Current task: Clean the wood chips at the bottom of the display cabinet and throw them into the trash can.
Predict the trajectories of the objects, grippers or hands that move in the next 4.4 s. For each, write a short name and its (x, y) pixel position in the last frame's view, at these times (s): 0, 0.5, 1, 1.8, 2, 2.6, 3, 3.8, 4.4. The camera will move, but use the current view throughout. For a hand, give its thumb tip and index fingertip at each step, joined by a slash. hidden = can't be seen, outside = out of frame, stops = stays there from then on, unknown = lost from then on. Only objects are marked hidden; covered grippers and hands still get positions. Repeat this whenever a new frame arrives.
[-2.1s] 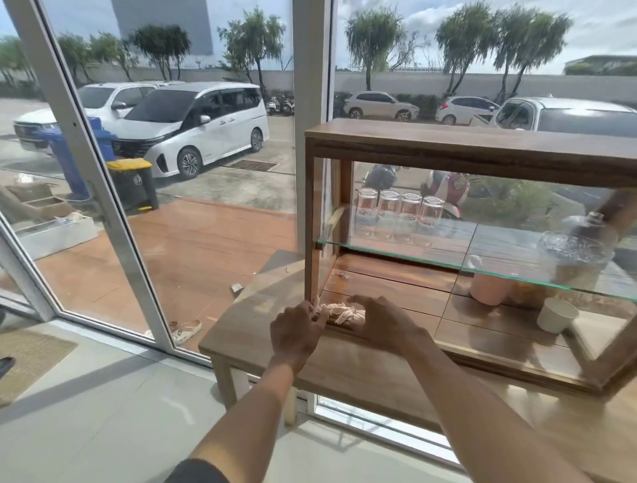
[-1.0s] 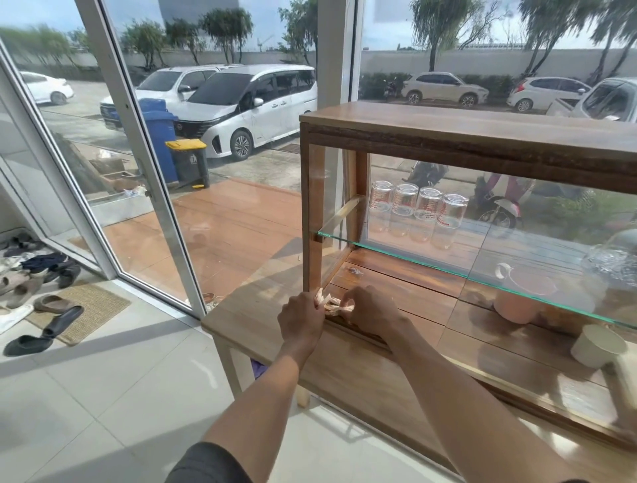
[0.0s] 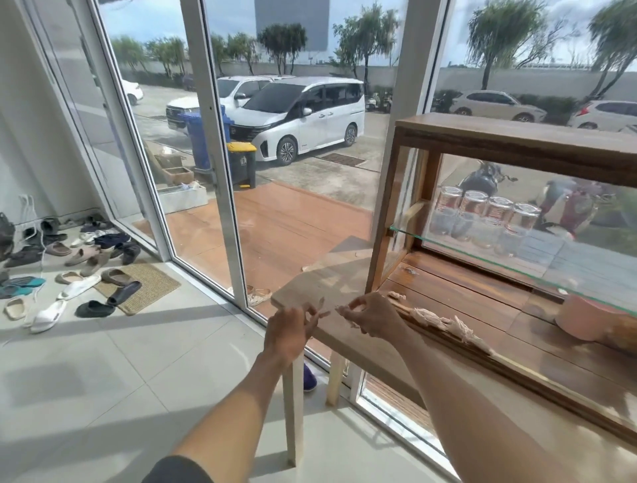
bunch of pale wood chips: (317, 310) (173, 371) (95, 458) outside outside hidden hidden hidden hidden
bunch of pale wood chips: (347, 312) (213, 365) (133, 441) outside outside hidden hidden hidden hidden
left hand: (320, 313)/(314, 313) (179, 377)/(175, 380) (111, 458)/(106, 463) outside (89, 474)/(89, 465) (241, 337)/(240, 341) (366, 315)/(362, 316) (419, 322)/(431, 303) (421, 317)/(424, 312)
right hand: (340, 311)/(347, 314) (210, 364)/(223, 369) (126, 440)/(145, 440) (127, 470)/(133, 464) (134, 449)/(141, 444) (270, 354)/(268, 352) (400, 336)/(399, 333) (450, 331)/(459, 321) (449, 321)/(452, 325)

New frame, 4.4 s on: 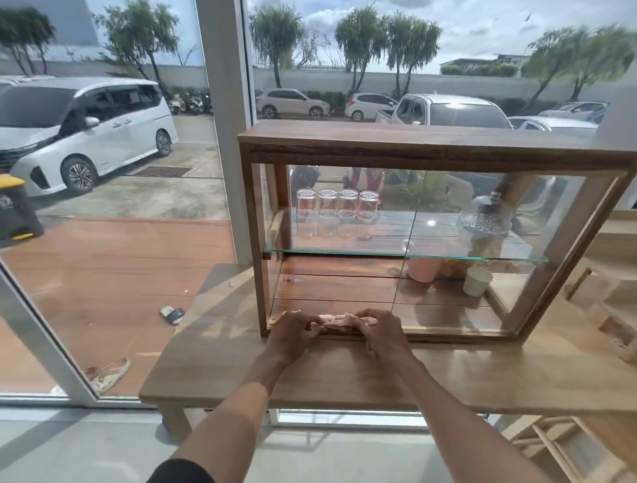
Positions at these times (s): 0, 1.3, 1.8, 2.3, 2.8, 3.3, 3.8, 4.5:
bunch of pale wood chips: (326, 321) outside outside outside outside hidden hidden hidden
bunch of pale wood chips: (356, 321) (159, 471) outside outside outside hidden hidden hidden
bunch of pale wood chips: hidden (346, 329) (346, 329) (346, 329) (346, 329) (346, 329) (346, 329) (376, 326)
left hand: (326, 326)/(326, 319) outside outside outside outside outside (244, 379)/(240, 378) (330, 319)/(323, 311)
right hand: (350, 317)/(353, 319) (145, 480)/(158, 478) outside outside outside outside (270, 373)/(269, 369) (378, 331)/(381, 316)

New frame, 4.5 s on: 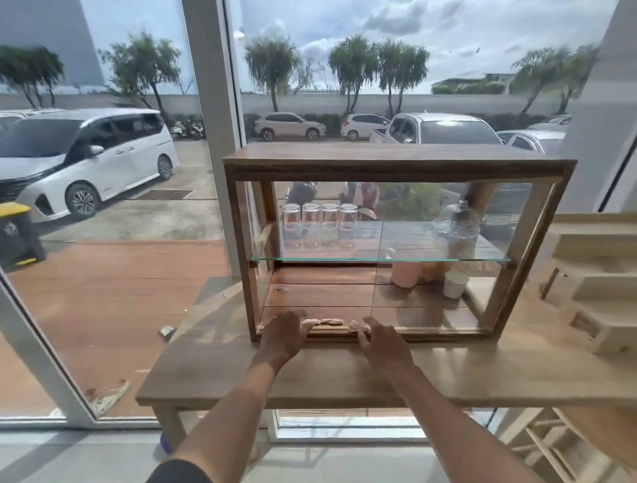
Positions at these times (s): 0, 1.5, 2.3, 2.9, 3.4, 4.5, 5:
bunch of pale wood chips: (312, 322) (292, 316) (300, 316) (298, 314) (262, 350) outside outside
bunch of pale wood chips: (356, 326) (328, 320) (331, 320) (327, 321) (295, 352) outside outside
left hand: (313, 321)/(307, 314) (281, 316)/(275, 318) (297, 310)/(291, 321) (304, 314)/(296, 318) (266, 357)/(261, 347) outside outside
right hand: (359, 331)/(362, 318) (329, 320)/(333, 322) (333, 319)/(336, 319) (325, 320)/(331, 320) (290, 357)/(296, 353) outside outside

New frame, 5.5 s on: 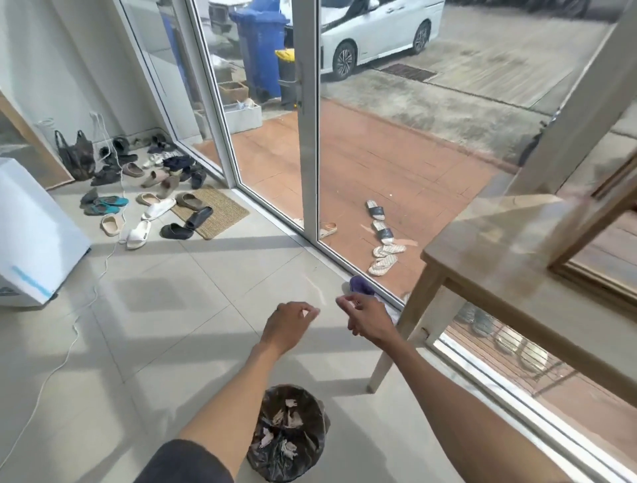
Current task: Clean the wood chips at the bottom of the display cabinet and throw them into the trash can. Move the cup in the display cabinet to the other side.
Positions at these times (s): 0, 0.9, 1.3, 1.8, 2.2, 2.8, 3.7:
left hand: (318, 308)/(319, 314) outside/(631, 309) outside outside outside outside outside
right hand: (337, 299)/(339, 305) outside outside outside outside outside outside

